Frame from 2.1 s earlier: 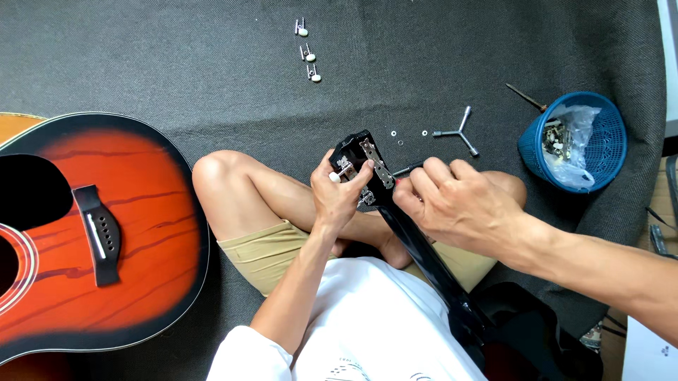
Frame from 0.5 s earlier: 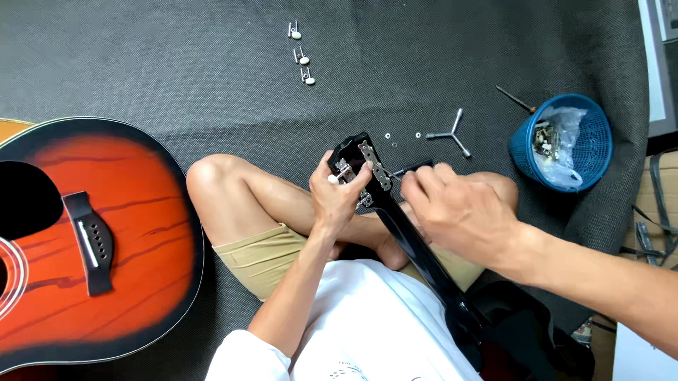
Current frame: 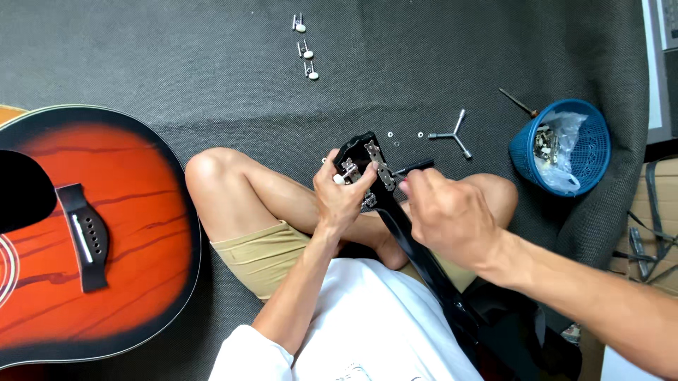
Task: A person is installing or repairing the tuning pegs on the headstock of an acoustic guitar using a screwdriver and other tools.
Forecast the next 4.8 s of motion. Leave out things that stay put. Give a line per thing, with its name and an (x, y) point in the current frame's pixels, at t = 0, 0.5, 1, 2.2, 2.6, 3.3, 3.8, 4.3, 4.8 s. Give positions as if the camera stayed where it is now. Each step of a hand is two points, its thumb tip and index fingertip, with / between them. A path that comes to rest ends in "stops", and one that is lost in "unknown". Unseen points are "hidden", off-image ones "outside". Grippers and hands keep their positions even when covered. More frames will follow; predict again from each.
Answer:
right hand: (413, 191)/(413, 188) (421, 199)/(412, 184) (417, 200)/(418, 188) (410, 195)/(406, 179) (424, 197)/(412, 179) (408, 186)/(412, 176) (413, 196)/(398, 179) (415, 199)/(409, 185) (410, 204)/(395, 185)

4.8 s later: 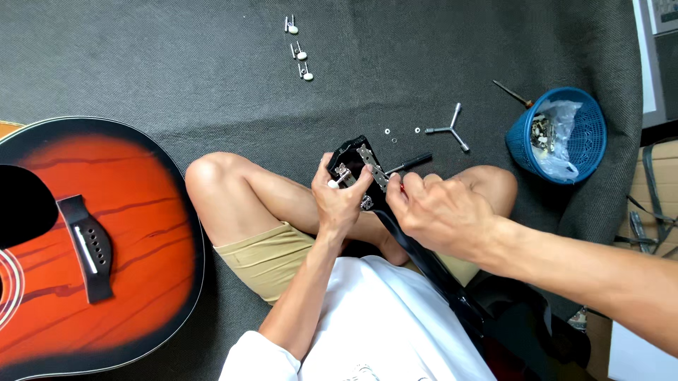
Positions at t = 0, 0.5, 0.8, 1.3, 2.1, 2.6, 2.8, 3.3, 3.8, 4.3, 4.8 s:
black acoustic guitar: (429, 264) (428, 259) (424, 253) (417, 248) stops
red-handled screwdriver: (402, 188) (402, 181) (462, 149) (471, 153) (462, 150) (434, 151) (430, 157) (432, 151) (436, 150) (476, 151) (476, 151)
tuning key with white knob: (307, 74) (307, 74) (307, 74) (307, 74) (307, 74) (307, 74) (307, 74) (306, 72) (309, 116) (402, 171) (406, 148)
left hand: (368, 168)/(354, 163) (372, 167)/(356, 163) (379, 160)/(360, 158) (380, 149)/(367, 147) (352, 155)/(351, 147) (302, 116)/(293, 116) (300, 87)/(295, 87) (309, 76)/(300, 83) (315, 109)/(306, 109) (396, 180)/(389, 176) (401, 156)/(382, 115)
right hand: (412, 199)/(396, 181) (413, 192)/(406, 179) (473, 155)/(467, 150) (476, 160)/(468, 157) (464, 157)/(463, 151) (440, 154)/(440, 150) (445, 150)/(450, 145) (446, 145)/(445, 146) (453, 142)/(449, 143) (406, 184)/(404, 168) (403, 145)/(407, 144)

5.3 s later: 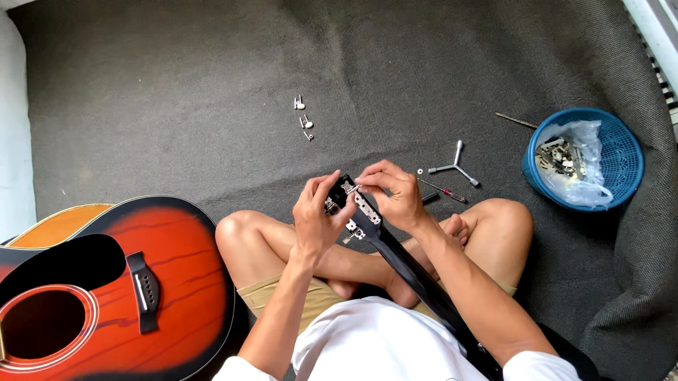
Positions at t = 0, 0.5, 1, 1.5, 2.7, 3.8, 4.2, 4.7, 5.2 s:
left hand: (351, 194)/(339, 173) (350, 189)/(346, 171) (344, 199)/(337, 175) (344, 202)/(336, 179) (348, 199)/(336, 190) (300, 172)/(304, 177) (306, 143)/(302, 144) (320, 142)/(315, 140) (319, 143)/(311, 142)
right hand: (359, 184)/(358, 185) (364, 176)/(357, 182) (347, 192)/(343, 179) (345, 198)/(344, 187) (357, 184)/(359, 186) (416, 185)/(410, 178) (434, 208)/(430, 201) (427, 202)/(423, 199) (428, 199)/(426, 197)

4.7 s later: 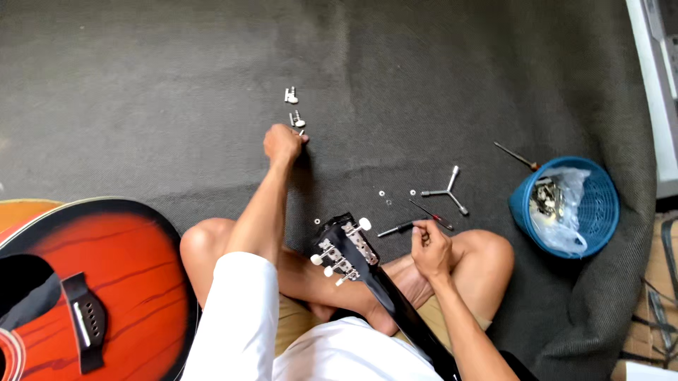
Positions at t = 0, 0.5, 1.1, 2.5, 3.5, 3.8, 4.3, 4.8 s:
tuning key with white knob: (362, 224) (362, 224) (362, 224) (351, 220) (373, 232) (372, 233) (377, 237) (377, 238)
metal tuner post: (302, 132) hidden hidden (373, 217) hidden hidden hidden hidden
left hand: (305, 140)/(299, 137) (303, 140)/(294, 136) (352, 195)/(343, 191) (299, 216)/(311, 230) (323, 235)/(315, 213) stops
right hand: (416, 229)/(413, 225) (418, 227)/(416, 224) (419, 223)/(418, 221) (363, 216)/(359, 208) (339, 219)/(335, 218) (340, 217)/(336, 215) (337, 221)/(332, 221) (336, 222)/(333, 215)

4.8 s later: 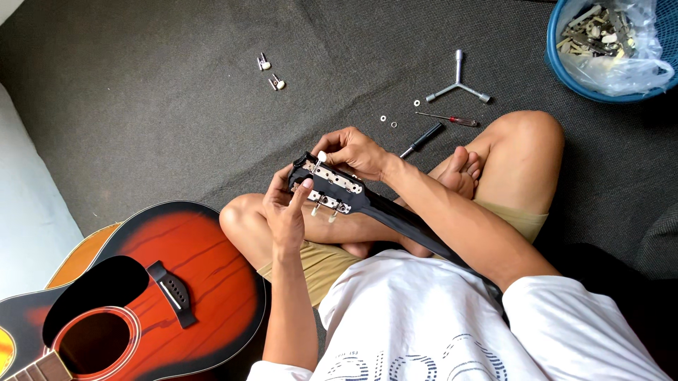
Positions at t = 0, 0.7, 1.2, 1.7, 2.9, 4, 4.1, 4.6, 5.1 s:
black acoustic guitar: (420, 231) (420, 231) (419, 232) (414, 229) (410, 241) (406, 245) (401, 245) (401, 239) (413, 243)
left hand: (311, 180)/(296, 164) (310, 179)/(296, 163) (309, 179)/(295, 163) (315, 176)/(300, 162) (320, 175)/(306, 175) (321, 175)/(308, 173) (322, 175)/(308, 172) (323, 173)/(309, 171) (316, 187)/(298, 181)
right hand: (316, 162)/(312, 155) (315, 160)/(310, 153) (319, 161)/(310, 153) (331, 157)/(316, 147) (380, 143)/(381, 142) (335, 169)/(334, 162) (328, 169)/(328, 164) (370, 135)/(370, 137) (400, 144)/(399, 144)

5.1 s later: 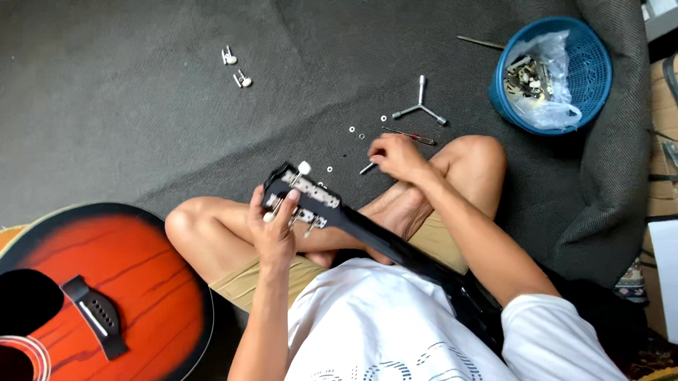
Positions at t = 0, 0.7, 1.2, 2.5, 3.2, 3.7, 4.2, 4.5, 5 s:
black acoustic guitar: (398, 251) (371, 266) (361, 267) (406, 246) (384, 239) (382, 240) stops
tuning key with white knob: (303, 169) (265, 241) (262, 247) (320, 157) stops
small dark tuner gear: hidden (272, 196) hidden (344, 160) (312, 170) stops
left hand: (297, 193)/(277, 186) (261, 260)/(251, 253) (258, 266)/(248, 264) (315, 178)/(298, 171) stops
right hand: (371, 157)/(370, 156) (307, 160)/(303, 158) (281, 200)/(277, 199) (346, 163)/(342, 157) (316, 170)/(315, 166) (314, 172)/(312, 167) (313, 173)/(315, 170) (315, 171)/(313, 172) (316, 172)/(325, 152)

